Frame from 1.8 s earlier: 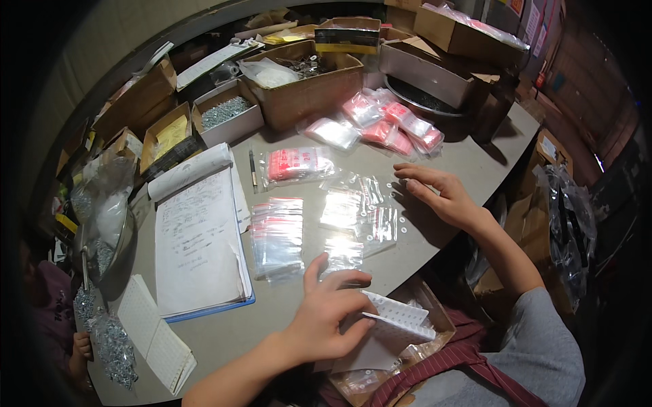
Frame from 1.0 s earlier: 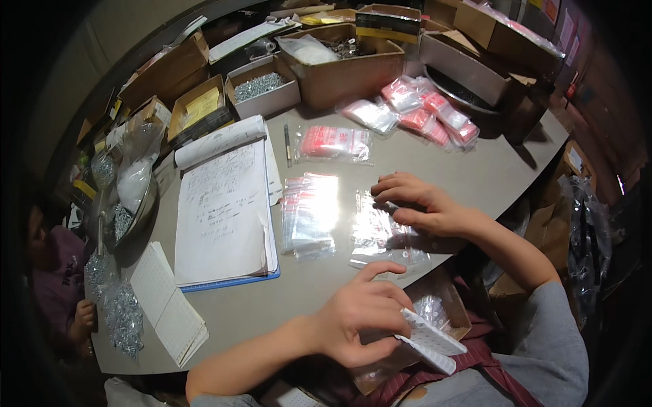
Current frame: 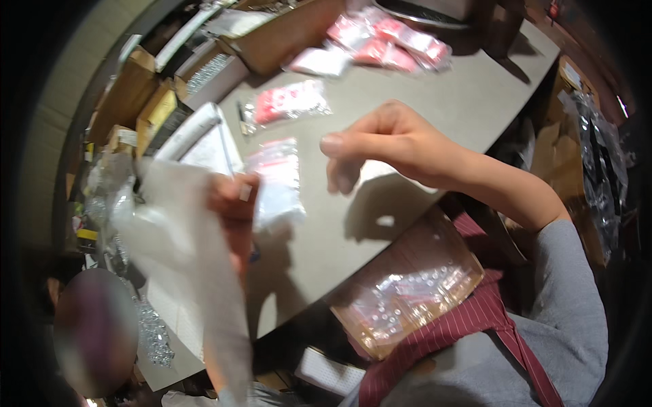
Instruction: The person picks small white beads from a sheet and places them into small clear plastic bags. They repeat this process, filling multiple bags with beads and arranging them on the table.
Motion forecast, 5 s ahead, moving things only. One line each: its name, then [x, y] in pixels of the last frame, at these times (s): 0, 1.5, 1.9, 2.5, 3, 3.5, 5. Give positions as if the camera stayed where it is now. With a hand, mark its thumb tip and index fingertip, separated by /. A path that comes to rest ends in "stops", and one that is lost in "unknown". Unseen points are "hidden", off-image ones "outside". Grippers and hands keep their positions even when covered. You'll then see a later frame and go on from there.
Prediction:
white sheet of small stickers: [188, 259] [389, 260] [392, 254] [393, 256] [389, 261] [400, 257] [391, 255]
small clear zip bag: hidden [368, 127] [383, 107] [382, 106] [365, 158] [360, 148] [360, 103]
left hand: [197, 202]/[208, 204] [371, 237]/[366, 225] [372, 238]/[370, 223] [369, 239]/[367, 224] [373, 254]/[377, 242] [389, 238]/[392, 224] [379, 211]/[373, 206]
right hand: [334, 147]/[342, 182] [391, 117]/[384, 115] [417, 140]/[401, 85] [396, 85]/[398, 79] [352, 140]/[353, 127] [357, 123]/[357, 111] [409, 205]/[398, 187]

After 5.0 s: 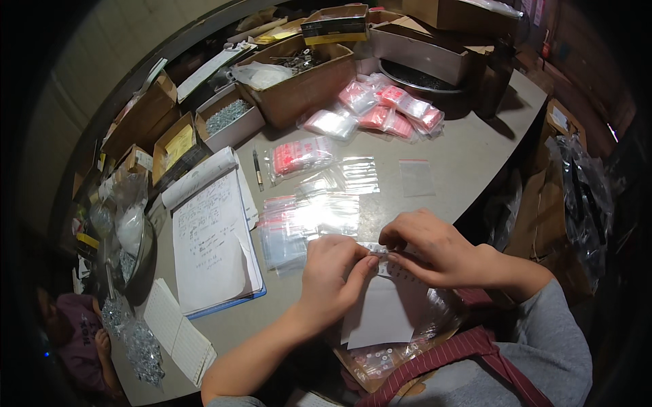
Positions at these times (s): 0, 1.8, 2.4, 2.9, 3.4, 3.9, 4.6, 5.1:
white sheet of small stickers: [381, 300] [392, 290] [396, 289] [394, 289] [396, 285] [384, 297] stops
left hand: [371, 263]/[365, 259] [376, 270]/[376, 264] [383, 271]/[381, 268] [383, 270]/[381, 267] [378, 268]/[379, 258] [381, 274]/[383, 263] stops
right hand: [397, 258]/[388, 242] [400, 163]/[402, 153] [370, 193]/[367, 180] [364, 213]/[352, 194] [424, 255]/[402, 235] [392, 264]/[381, 245] [397, 264]/[385, 248] [392, 265]/[388, 252]

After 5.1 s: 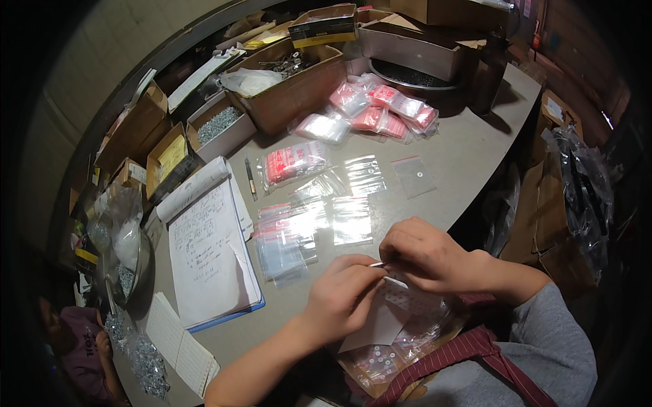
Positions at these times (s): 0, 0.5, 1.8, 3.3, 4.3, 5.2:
white sheet of small stickers: [387, 305] [388, 307] [401, 297] [401, 303] [291, 302] [377, 280]
small clear zip bag: [351, 220] [351, 220] [351, 220] [346, 224] [377, 226] hidden
left hand: [377, 284]/[381, 272] [375, 280]/[375, 270] [389, 288]/[395, 273] [386, 297]/[390, 286] [269, 236]/[288, 240] [340, 250]/[344, 254]
right hand: [391, 270]/[387, 258] [398, 271]/[389, 261] [370, 161]/[371, 152] [350, 222]/[346, 212] [388, 234]/[368, 211] [395, 273]/[382, 248]

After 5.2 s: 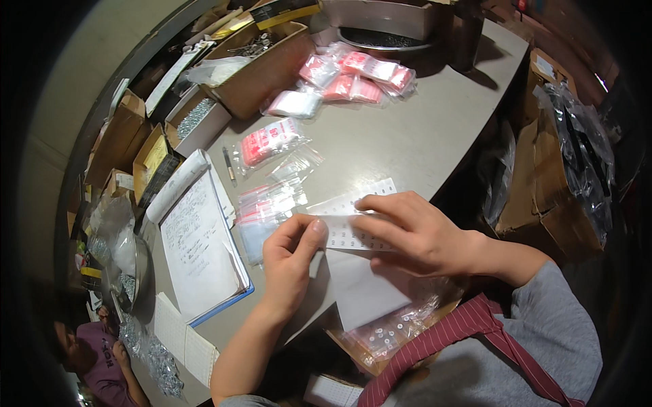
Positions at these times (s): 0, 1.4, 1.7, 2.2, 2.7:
white sheet of small stickers: [362, 254] [366, 266] [371, 267] [376, 265] [380, 260]
left hand: [320, 226]/[326, 230] [348, 241]/[343, 229] [347, 244]/[344, 239] [345, 246]/[341, 242] [346, 252]/[343, 247]
right hand: [380, 245]/[361, 220] [410, 238]/[367, 218] [380, 238]/[368, 224] [387, 228]/[389, 225] [409, 198]/[405, 197]

